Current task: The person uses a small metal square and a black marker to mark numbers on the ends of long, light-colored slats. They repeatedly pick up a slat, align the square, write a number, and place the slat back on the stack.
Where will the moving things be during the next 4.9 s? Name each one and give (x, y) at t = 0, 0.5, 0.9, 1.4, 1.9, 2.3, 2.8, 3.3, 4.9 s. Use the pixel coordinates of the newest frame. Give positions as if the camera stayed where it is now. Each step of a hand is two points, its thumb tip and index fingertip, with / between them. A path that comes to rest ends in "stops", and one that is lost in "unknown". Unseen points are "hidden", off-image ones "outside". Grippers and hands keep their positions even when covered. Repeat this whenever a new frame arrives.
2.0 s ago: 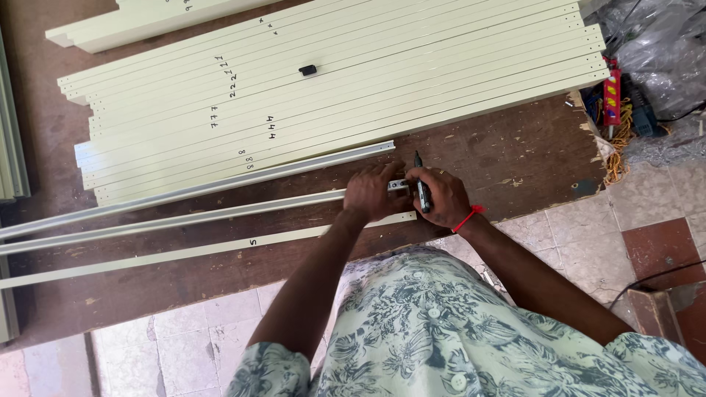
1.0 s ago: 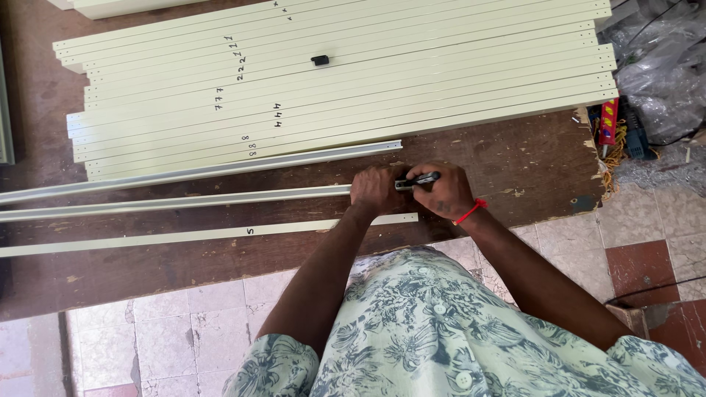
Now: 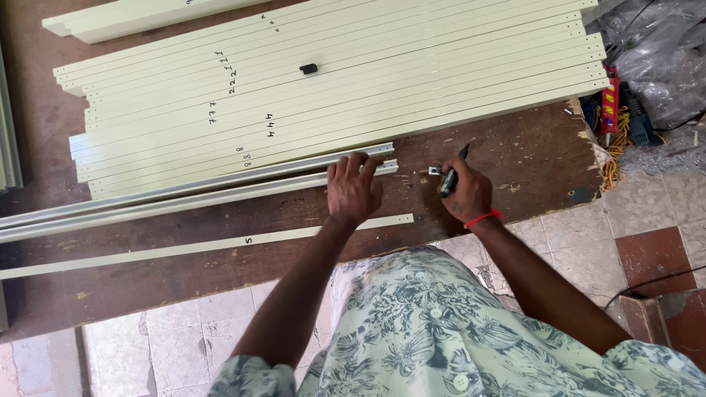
black marker: (452, 174) (442, 186) (432, 192) (444, 189) (419, 197) (417, 190) (428, 202) (506, 177) (377, 175)
small metal square bracket: (435, 171) (425, 185) (416, 191) (405, 195) (401, 199) (400, 200) (410, 198) (486, 173) hidden
long cream slat numbered 5: (199, 184) (199, 184) (199, 184) (199, 184) (199, 184) (199, 184) (199, 184) (197, 192) (67, 114)
long cream slat numbered 5: (201, 201) (206, 198) (206, 198) (206, 198) (206, 198) (206, 198) (206, 198) (199, 203) (80, 94)
long cream slat numbered 5: (207, 246) (208, 231) (214, 219) (214, 218) (210, 222) (208, 224) (206, 222) (201, 214) (120, 65)
left hand: (375, 180)/(377, 163) (379, 225)/(378, 196) (370, 204)/(375, 190) (414, 207)/(410, 176) (410, 205)/(408, 184) (401, 200)/(403, 185) (403, 208)/(405, 184) (367, 190)/(361, 159) outside
right hand: (443, 179)/(448, 167) (434, 195)/(437, 181) (426, 203)/(426, 190) (431, 186)/(425, 175) (416, 202)/(412, 191) (403, 197)/(415, 191) (420, 206)/(423, 191) (495, 182)/(503, 166) (361, 197)/(364, 163)

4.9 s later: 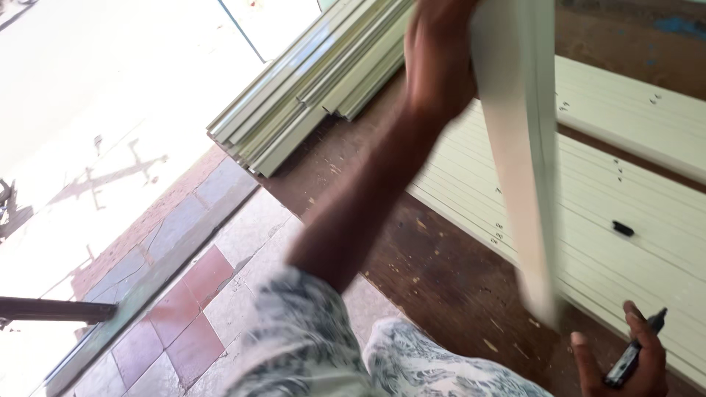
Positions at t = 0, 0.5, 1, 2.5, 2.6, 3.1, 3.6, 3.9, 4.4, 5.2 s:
black marker: (633, 351) hidden hidden outside outside outside (619, 394) (622, 391) (613, 380) outside
small metal square bracket: hidden hidden hidden (588, 370) (583, 372) (578, 368) (574, 366) (571, 364) (569, 363) outside
long cream slat numbered 5: (496, 121) (412, 206) (476, 210) (488, 211) stops
long cream slat numbered 5: (521, 121) (408, 212) (471, 221) (461, 215) stops
long cream slat numbered 5: (543, 121) (404, 218) (465, 225) (454, 228) (453, 228) (452, 228) (449, 228) (448, 227) (447, 228) (437, 231)
left hand: (466, 16)/(478, 13) (372, 196)/(398, 187) (499, 252)/(500, 240) (577, 375)/(583, 360) (575, 375)/(581, 362) (575, 376)/(581, 363) (570, 372)/(582, 358) (570, 372)/(578, 361) (566, 369)/(577, 357) (557, 364)/(570, 356)

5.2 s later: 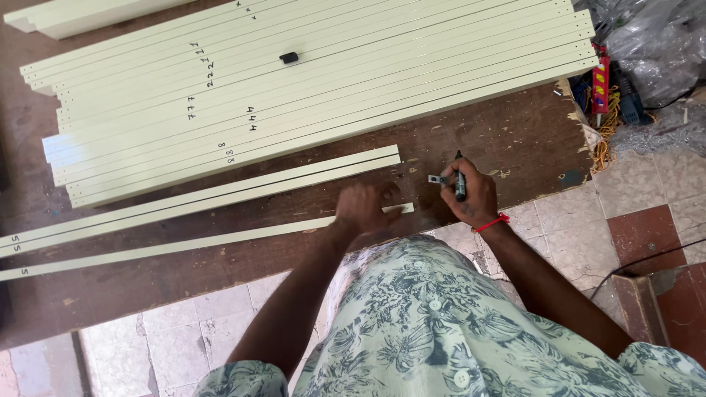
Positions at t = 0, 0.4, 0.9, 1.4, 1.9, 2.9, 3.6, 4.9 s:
black marker: (459, 179) (460, 178) (417, 177) (428, 178) (424, 178) (436, 180) (410, 170) (414, 168)
small metal square bracket: (437, 179) (436, 178) (395, 183) (391, 184) (390, 185) (414, 182) (390, 175) (385, 178)
long cream slat numbered 5: (201, 194) (201, 194) (201, 194) (201, 194) (201, 194) (201, 194) (198, 212) (188, 215)
long cream slat numbered 5: (202, 206) (202, 214) (199, 218) (200, 218) (200, 219) (201, 228) (200, 234) (200, 234)
left hand: (388, 204)/(389, 188) (368, 184)/(369, 171) (398, 189)/(393, 174) (396, 191)/(393, 176) (396, 192)/(394, 177) (397, 197)/(391, 180) (398, 182)/(393, 167) (391, 183)/(390, 172)
right hand: (445, 185)/(449, 173) (443, 186)/(448, 174) (410, 183)/(406, 168) (410, 179)/(412, 175) (407, 182)/(409, 176) (420, 185)/(425, 173) (404, 181)/(404, 160) (398, 174)/(407, 169)

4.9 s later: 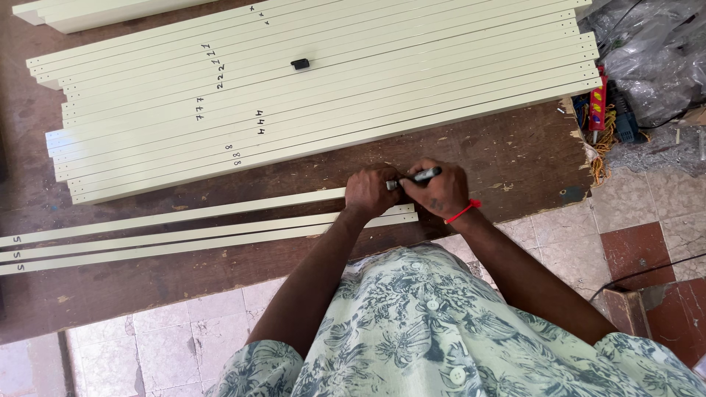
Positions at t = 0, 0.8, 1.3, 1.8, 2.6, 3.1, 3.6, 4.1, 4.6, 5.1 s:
black marker: (422, 175) (449, 177) (436, 177) (448, 169) (420, 178) (438, 169) (423, 170) (455, 171) (462, 179) (441, 177)
small metal square bracket: (393, 184) (430, 176) (419, 180) (402, 180) (400, 183) (402, 183) (398, 183) (437, 178) (443, 183) (423, 182)
long cream slat numbered 5: (202, 212) (208, 202) (207, 199) (209, 199) (206, 200) (204, 199) (204, 198) (203, 193) (205, 182) (205, 182)
long cream slat numbered 5: (206, 232) (206, 232) (206, 232) (206, 232) (206, 232) (206, 232) (206, 232) (206, 232) (204, 217) (207, 204)
left hand: (398, 189)/(398, 178) (385, 199)/(380, 172) (382, 189)/(385, 175) (413, 193)/(409, 166) (405, 193)/(406, 173) (410, 195)/(406, 173) (407, 193)/(404, 172) (382, 178)/(386, 163) (388, 185)/(374, 184) (377, 195)/(375, 179)
right hand: (407, 180)/(416, 176) (438, 182)/(443, 168) (430, 184)/(430, 169) (429, 168)/(425, 156) (413, 186)/(410, 175) (413, 172)/(425, 174) (410, 180)/(412, 168) (442, 184)/(446, 171) (450, 191)/(456, 176) (433, 188)/(436, 174)

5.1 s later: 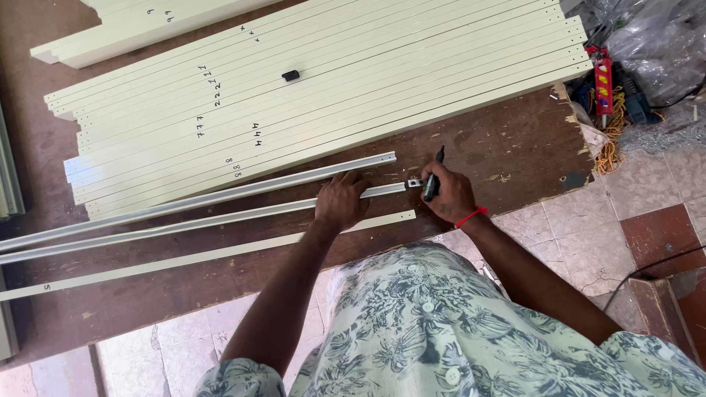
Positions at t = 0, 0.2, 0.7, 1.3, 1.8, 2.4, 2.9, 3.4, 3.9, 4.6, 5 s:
black marker: (432, 176) (426, 179) (431, 178) (405, 191) (435, 166) (475, 173) (441, 185) (425, 190) (441, 191) (411, 199) (439, 184)
small metal square bracket: (415, 183) (408, 186) (393, 189) (390, 193) (394, 192) (454, 178) (423, 195) (406, 201) (395, 203) stops
long cream slat numbered 5: (208, 255) (208, 255) (208, 255) (208, 255) (208, 255) (206, 262) (206, 243) (209, 237) (209, 239) stops
left hand: (371, 200)/(368, 185) (371, 200)/(370, 184) (407, 202)/(400, 172) (400, 201)/(398, 177) (404, 202)/(395, 177) (389, 219)/(387, 198) (375, 217)/(379, 197) (379, 214)/(382, 196) (405, 215)/(401, 188) (399, 213)/(392, 196) (404, 218)/(394, 195)
right hand: (426, 188)/(427, 175) (420, 193)/(419, 178) (418, 179)/(413, 167) (404, 195)/(400, 184) (411, 172)/(421, 174) (462, 184)/(465, 173) (432, 199)/(434, 185) (419, 209)/(417, 192) (425, 191)/(419, 183) (405, 207)/(400, 196) (414, 185)/(417, 186)

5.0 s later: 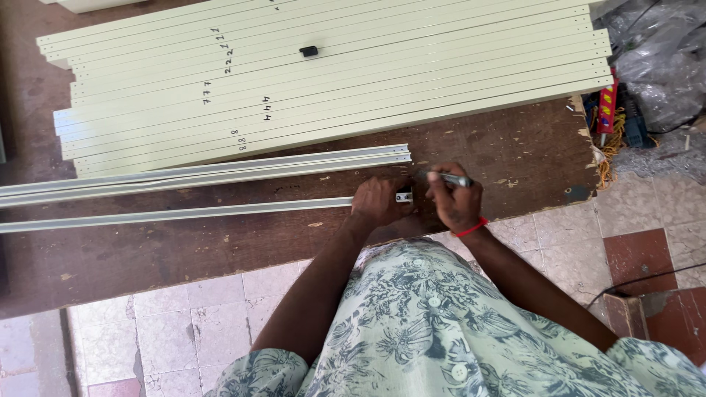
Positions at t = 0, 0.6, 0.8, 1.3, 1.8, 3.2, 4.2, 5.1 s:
black marker: (450, 179) (507, 184) (500, 180) (502, 183) (462, 178) (456, 181) hidden (399, 192)
small metal square bracket: (404, 197) (487, 184) (481, 181) (492, 191) (539, 193) hidden hidden hidden
long cream slat numbered 5: (205, 171) (205, 171) (187, 181) (209, 174) (448, 166) (373, 200) stops
long cream slat numbered 5: (206, 180) (206, 180) (188, 191) (210, 184) (451, 175) (373, 208) stops
long cream slat numbered 5: (206, 212) (196, 198) (188, 201) (208, 194) (440, 184) (373, 216) stops
bundle of cream slats numbered 6: outside outside outside outside outside outside (104, 26) (129, 302)
left hand: (410, 209)/(401, 185) (358, 183)/(355, 144) (352, 186)/(347, 148) (159, 203)/(152, 164) (350, 193)/(348, 186) (264, 26)/outside (231, 49)/outside (195, 275)/(187, 240)
right hand: (425, 177)/(427, 178) (492, 197)/(494, 184) (489, 192)/(490, 178) (483, 189)/(491, 176) (447, 190)/(445, 179) (431, 210)/(429, 173) (421, 211)/(419, 178) (349, 205)/(340, 173)

